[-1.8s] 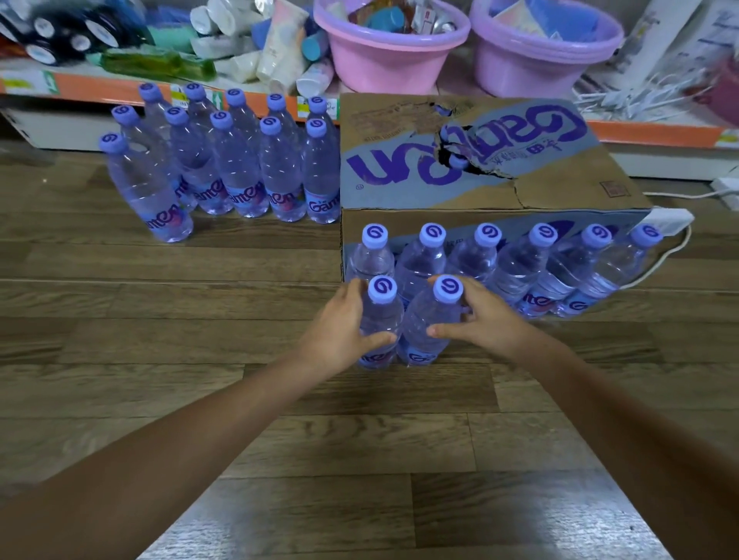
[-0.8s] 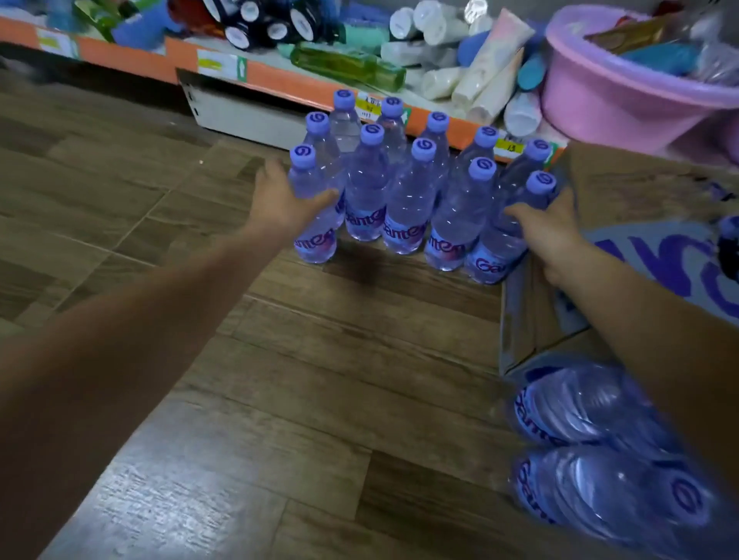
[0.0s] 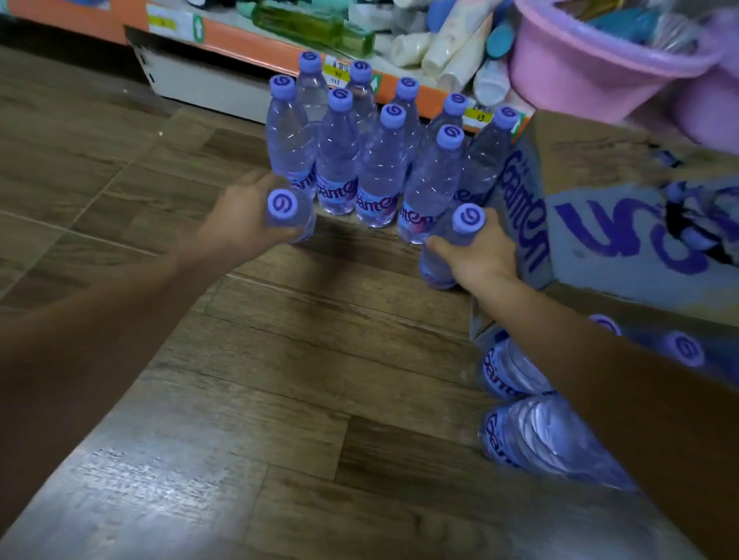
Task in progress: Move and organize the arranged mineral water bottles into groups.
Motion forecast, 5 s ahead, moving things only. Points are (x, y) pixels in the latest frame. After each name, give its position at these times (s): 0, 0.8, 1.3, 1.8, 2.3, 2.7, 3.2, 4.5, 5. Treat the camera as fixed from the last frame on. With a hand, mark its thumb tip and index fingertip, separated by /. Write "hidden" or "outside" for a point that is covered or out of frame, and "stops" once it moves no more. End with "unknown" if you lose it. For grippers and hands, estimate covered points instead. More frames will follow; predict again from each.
clear water bottle with blue cap: (290, 214) outside outside (707, 472) (701, 467) (710, 475) (716, 474) hidden hidden
clear water bottle with blue cap: (451, 245) outside outside outside outside outside outside hidden hidden
left hand: (307, 227)/(290, 193) outside outside outside outside/(729, 438) outside outside (404, 179)/(381, 153) (420, 169)/(405, 143)
right hand: (430, 233)/(464, 214) outside outside outside outside outside outside (442, 177)/(461, 168) (422, 176)/(455, 165)

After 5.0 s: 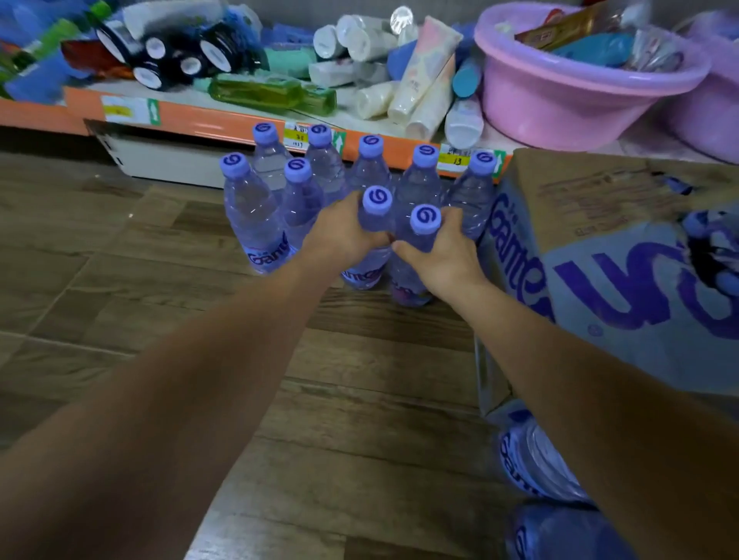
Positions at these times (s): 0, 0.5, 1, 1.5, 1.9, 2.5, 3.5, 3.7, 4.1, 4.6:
clear water bottle with blue cap: (369, 237) (333, 346) outside outside outside outside hidden hidden hidden hidden
clear water bottle with blue cap: (416, 254) (391, 358) outside outside outside outside hidden hidden hidden hidden
clear water bottle with blue cap: (254, 215) (254, 215) (254, 215) (254, 215) (254, 215) (254, 215) (254, 215) (254, 215) (263, 214) (235, 255)
clear water bottle with blue cap: (301, 206) (301, 206) (301, 206) (301, 206) (301, 206) (301, 206) (301, 206) (301, 206) (300, 217) (289, 290)
left hand: (395, 231)/(375, 203) (354, 363)/(338, 318) outside outside outside outside (297, 257)/(267, 247) (254, 231)/(224, 236) (265, 198)/(241, 176) (240, 262)/(196, 235)
right hand: (398, 239)/(433, 221) (371, 365)/(398, 316) outside outside outside outside (533, 348)/(530, 294) (353, 279)/(359, 252) (272, 195)/(301, 173) (273, 304)/(291, 265)

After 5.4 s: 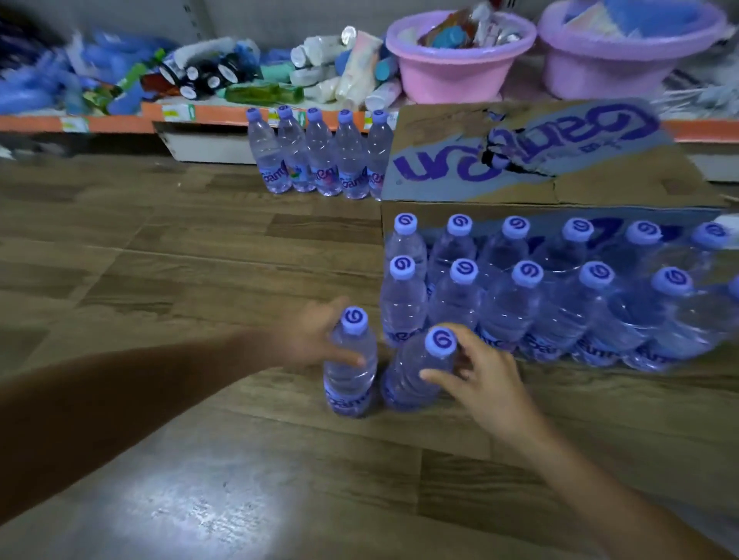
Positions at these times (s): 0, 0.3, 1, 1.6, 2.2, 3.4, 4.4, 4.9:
clear water bottle with blue cap: (350, 361) (398, 354) (401, 347) (404, 347) (403, 350) hidden (405, 357) (405, 357)
clear water bottle with blue cap: (418, 369) (466, 361) (458, 355) (459, 355) (460, 356) hidden hidden (463, 360)
clear water bottle with blue cap: (350, 155) (350, 155) (350, 155) (350, 155) (350, 155) (349, 152) (305, 222) (358, 405)
clear water bottle with blue cap: (379, 154) (379, 154) (379, 154) (379, 154) (379, 154) (376, 149) (318, 245) (433, 434)
left hand: (374, 362)/(348, 332) (413, 356)/(394, 322) (419, 357)/(409, 312) (419, 356)/(412, 308) (417, 372)/(411, 316) (351, 127)/(340, 121) (301, 212)/(311, 202) (367, 420)/(401, 377)
right hand: (416, 376)/(423, 332) (465, 366)/(469, 327) (443, 359)/(461, 312) (443, 357)/(462, 312) (444, 361)/(463, 312) (360, 132)/(372, 130) (301, 236)/(317, 220) (418, 439)/(455, 396)

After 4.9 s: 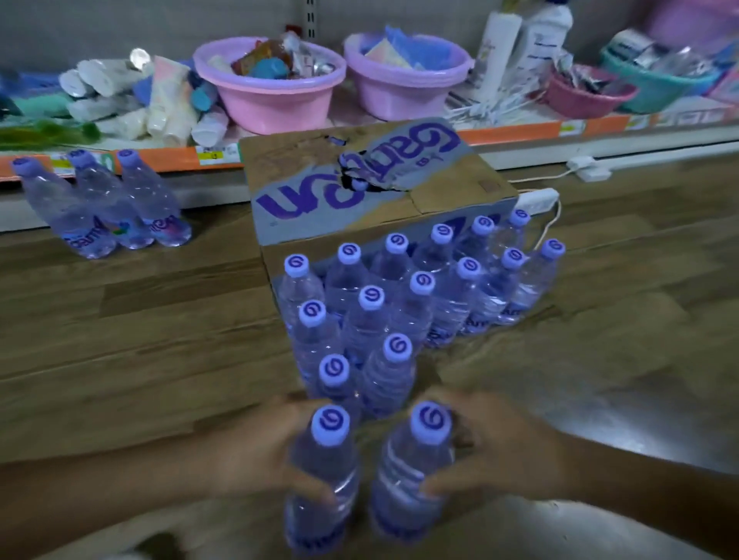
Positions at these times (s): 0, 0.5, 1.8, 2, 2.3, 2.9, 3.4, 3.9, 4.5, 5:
clear water bottle with blue cap: (322, 479) (454, 356) (439, 361) stops
clear water bottle with blue cap: (412, 471) (508, 344) (486, 345) stops
clear water bottle with colorful label: (111, 201) (111, 201) (111, 201) (111, 201) (111, 201) (117, 200) (130, 206) (151, 256) (162, 279) (204, 219)
clear water bottle with blue cap: (155, 199) (155, 199) (155, 199) (155, 199) (155, 199) (155, 199) (163, 196) (200, 256) (219, 276) (294, 161)
left hand: (351, 498)/(358, 428) (493, 361)/(454, 344) (452, 323)/(441, 293) (319, 284)/(311, 268) (141, 259)/(132, 255) (83, 164)/(59, 155) (117, 192)/(89, 170) (139, 229)/(94, 223) (148, 269)/(141, 253) (202, 178)/(188, 163)
right hand: (413, 491)/(418, 424) (513, 352)/(515, 320) (490, 294)/(500, 251) (420, 256)/(423, 226) (219, 237)/(218, 209) (126, 182)/(140, 176) (128, 185)/(152, 164) (169, 250)/(185, 221) (185, 277)/(204, 244) (280, 142)/(281, 95)

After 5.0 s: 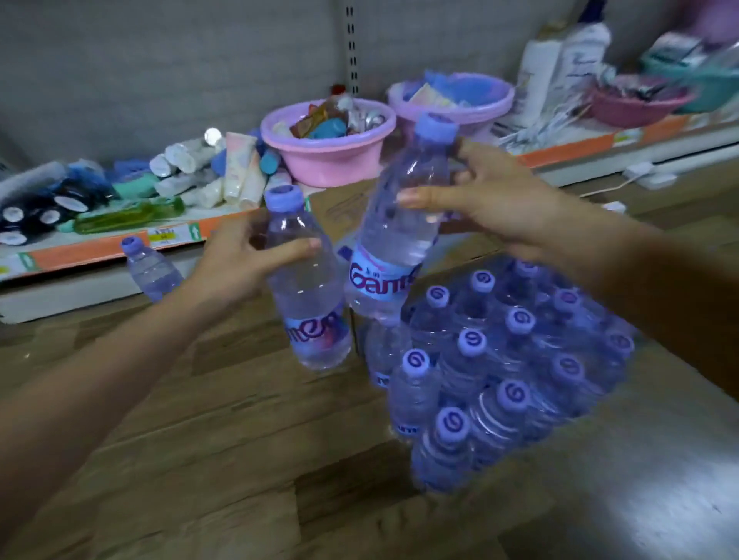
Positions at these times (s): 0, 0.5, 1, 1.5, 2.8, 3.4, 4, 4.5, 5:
clear water bottle with colorful label: (305, 279) (717, 269) (641, 358) (643, 366) hidden hidden (646, 353) stops
clear water bottle with blue cap: (401, 219) outside (701, 340) (686, 343) hidden hidden (695, 342) stops
clear water bottle with blue cap: (152, 270) (152, 270) (152, 270) (152, 270) (152, 270) (162, 280) (296, 457) (482, 518) (463, 505)
left hand: (324, 247)/(309, 234) outside (684, 352)/(661, 327) (673, 353)/(666, 332) (145, 315)/(150, 313) (168, 269)/(154, 253) (339, 478)/(307, 433) (544, 533)/(501, 491) (518, 540)/(459, 472)
right hand: (402, 207)/(400, 164) outside (703, 344)/(689, 305) (686, 348)/(664, 301) (324, 291)/(311, 279) (276, 307)/(263, 289) (471, 271)/(458, 259) (675, 423)/(648, 397) (575, 393)/(551, 369)

